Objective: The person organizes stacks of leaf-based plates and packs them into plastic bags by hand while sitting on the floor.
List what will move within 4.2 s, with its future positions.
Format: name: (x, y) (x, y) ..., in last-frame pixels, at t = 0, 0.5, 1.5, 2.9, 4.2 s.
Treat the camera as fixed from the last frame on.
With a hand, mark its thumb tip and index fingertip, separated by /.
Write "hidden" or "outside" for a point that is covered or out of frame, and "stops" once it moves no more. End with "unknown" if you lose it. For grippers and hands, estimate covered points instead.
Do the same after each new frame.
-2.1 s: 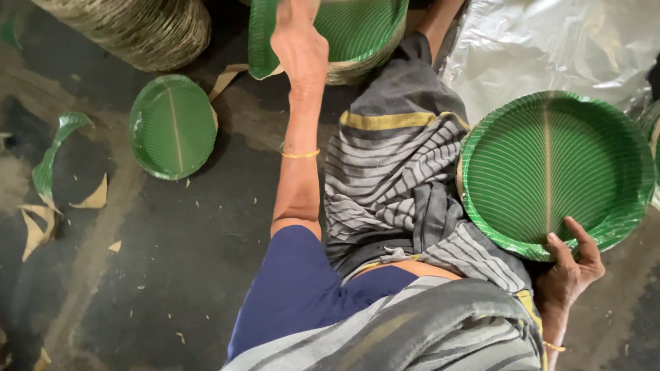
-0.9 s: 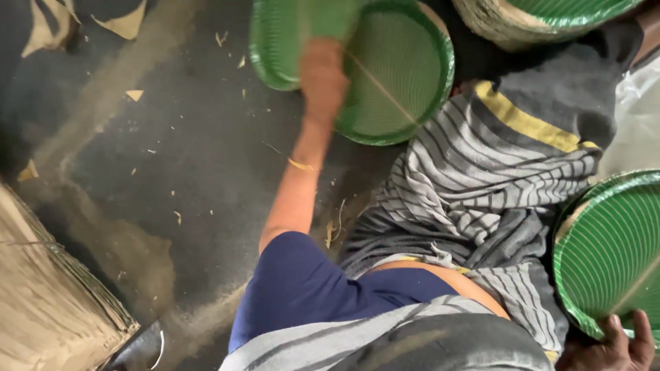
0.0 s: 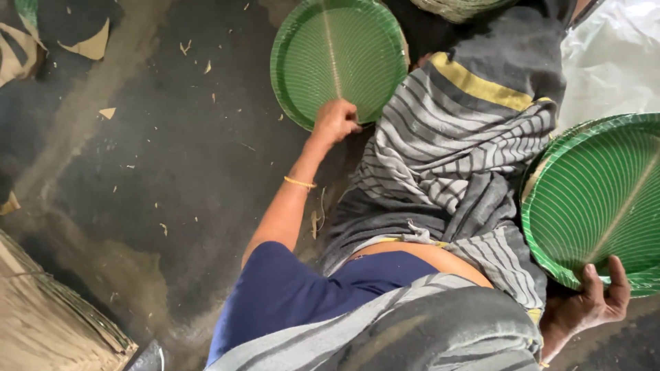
stack of green leaf plates: (600, 204) (597, 212) (599, 208) (583, 225) (631, 218)
green leaf plate: (349, 47) (349, 47) (281, 40) outside outside
green leaf plate: (338, 62) (269, 28) hidden hidden hidden
left hand: (357, 129)/(350, 116) (339, 84)/(328, 57) (327, 111)/(321, 92) outside (570, 296)/(598, 275)
right hand: (586, 270)/(611, 261) (590, 279)/(622, 270) (594, 274)/(629, 267) (605, 325)/(599, 289) (625, 301)/(619, 275)

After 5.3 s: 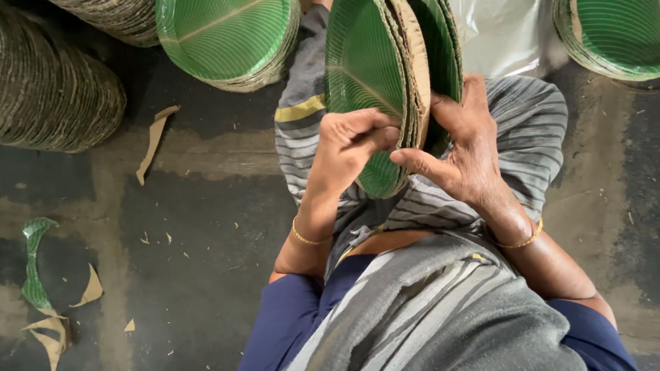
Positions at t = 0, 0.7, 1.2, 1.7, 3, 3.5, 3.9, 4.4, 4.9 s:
stack of green leaf plates: (397, 82) (398, 86) (409, 84) (417, 85) (406, 90) (404, 76) (421, 73) (570, 119) (543, 119)
left hand: (393, 138)/(401, 127) (394, 141)/(391, 86) (300, 130)/(290, 82) (369, 141)/(356, 109) (403, 157)/(393, 92) (258, 140)/(236, 113) (394, 141)/(374, 87) (444, 111)/(470, 113) (484, 91)/(482, 76)
right hand: (391, 161)/(410, 93) (392, 158)/(411, 103) (417, 143)/(423, 92) (416, 143)/(426, 115) (414, 160)/(418, 101) (405, 143)/(419, 99) (453, 129)/(468, 69) outside/(650, 122) (585, 158)/(604, 140)

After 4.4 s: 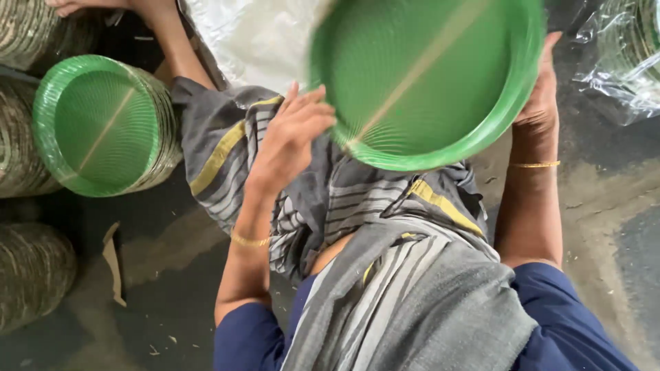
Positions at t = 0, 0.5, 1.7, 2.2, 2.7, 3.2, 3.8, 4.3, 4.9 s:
stack of green leaf plates: (425, 72) (421, 72) (442, 80) (436, 76) (435, 81) stops
clear plastic bag: hidden hidden outside outside outside outside (363, 55) (376, 70) (343, 68)
left hand: (312, 128)/(330, 120) (359, 76)/(352, 63) (375, 41)/(388, 44) (348, 21)/(340, 19) (355, 37)/(347, 29) outside (391, 99)/(382, 96) (400, 114)/(385, 109) (409, 107)/(398, 84)
right hand: (547, 37)/(499, 33) (470, 89)/(479, 64) (370, 127)/(374, 59) (364, 126)/(369, 58) (363, 127)/(370, 60) (360, 123)/(368, 57) (449, 58)/(427, 59) (435, 79)/(447, 75) (412, 78)/(418, 87)

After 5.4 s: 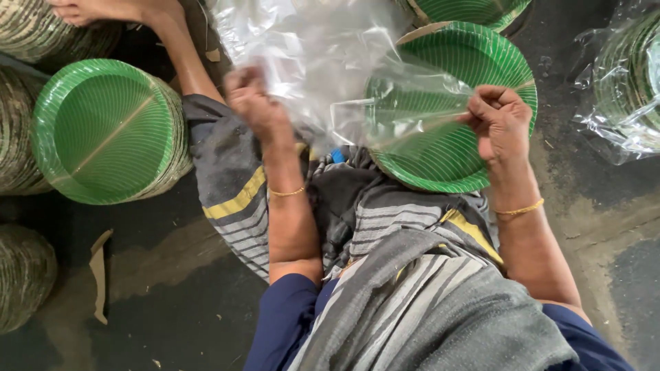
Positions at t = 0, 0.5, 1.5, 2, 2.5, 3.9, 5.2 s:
clear plastic bag: (351, 82) (360, 102) (410, 80) (411, 79) (414, 74) (418, 105) (454, 20)
left hand: (256, 76)/(248, 77) (266, 80)/(255, 59) (426, 185)/(420, 167) (424, 156)/(418, 145) (432, 141)/(423, 135) (407, 94)/(393, 75) (352, 79)/(350, 72)
right hand: (473, 96)/(482, 97) (480, 106)/(485, 107) (450, 108)/(445, 111) (440, 105)/(447, 114) (430, 121)/(437, 120) (435, 89)/(436, 52) (485, 79)/(490, 84)

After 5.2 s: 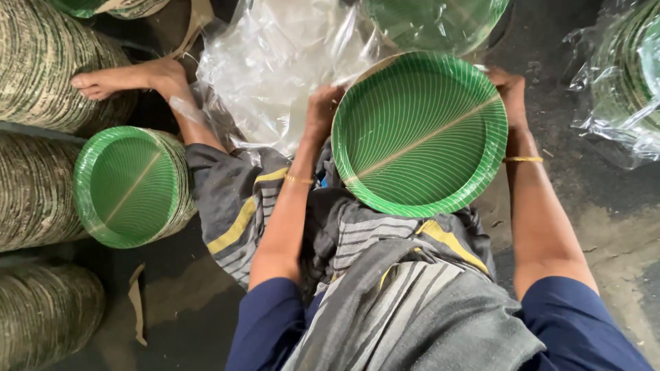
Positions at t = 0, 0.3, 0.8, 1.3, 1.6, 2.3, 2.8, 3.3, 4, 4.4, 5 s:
stack of green leaf plates: (419, 134) (419, 134) (419, 134) (448, 141) (513, 118) outside hidden hidden hidden hidden hidden
green leaf plate: (127, 187) (127, 187) (127, 187) (127, 187) (127, 187) (127, 187) (94, 214) (101, 223) (118, 217) (102, 230) (267, 188)
clear plastic bag: (428, 36) (425, 36) (429, 47) (444, 105) (467, 115) (629, 82) hidden hidden hidden hidden hidden
left hand: (345, 96)/(342, 89) (328, 89)/(333, 91) (354, 108)/(333, 110) (373, 176)/(363, 181) (358, 110)/(347, 116) (253, 173)/(250, 171) (181, 201)/(165, 199) (161, 201)/(158, 203) (164, 191)/(170, 189) (147, 198)/(150, 196) (353, 181)/(348, 157)
right hand: (476, 84)/(482, 88) (492, 79)/(487, 67) (510, 86)/(494, 69) (538, 153)/(539, 150) (586, 156)/(594, 153) outside (430, 145)/(416, 144) (371, 173)/(365, 158) (371, 171)/(365, 158) (369, 173)/(363, 159) (350, 132)/(345, 97)

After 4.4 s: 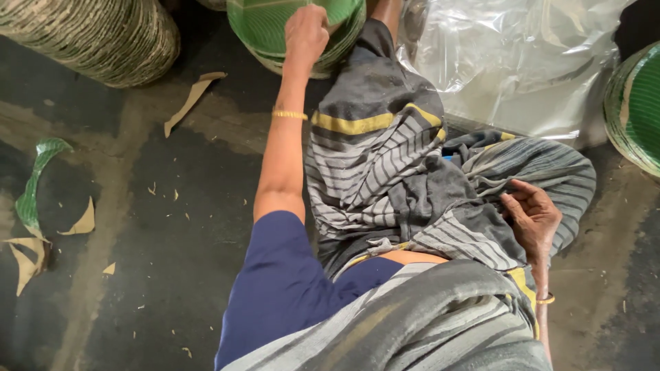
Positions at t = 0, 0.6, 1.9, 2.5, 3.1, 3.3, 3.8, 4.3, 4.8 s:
green leaf plate: (291, 15) (647, 155) (637, 164) (629, 159) outside outside hidden hidden hidden
green leaf plate: hidden hidden hidden hidden outside (644, 254) (641, 303) (621, 222) (608, 173)
green leaf plate: (639, 111) (639, 111) (639, 111) (639, 111) (639, 111) (639, 111) outside outside (500, 139)
left hand: (321, 27)/(323, 27) (566, 203)/(590, 182) (544, 189)/(570, 173) (537, 182)/(562, 167) (547, 178)/(556, 184) (607, 169)/(624, 170) outside outside (551, 207)/(563, 188)
right hand: (507, 197)/(514, 183) (622, 166)/(647, 134) (588, 180)/(610, 143) (555, 186)/(602, 142) outside (628, 322)/(659, 304) (604, 360)/(656, 352) (612, 295)/(659, 268) (556, 212)/(566, 195)

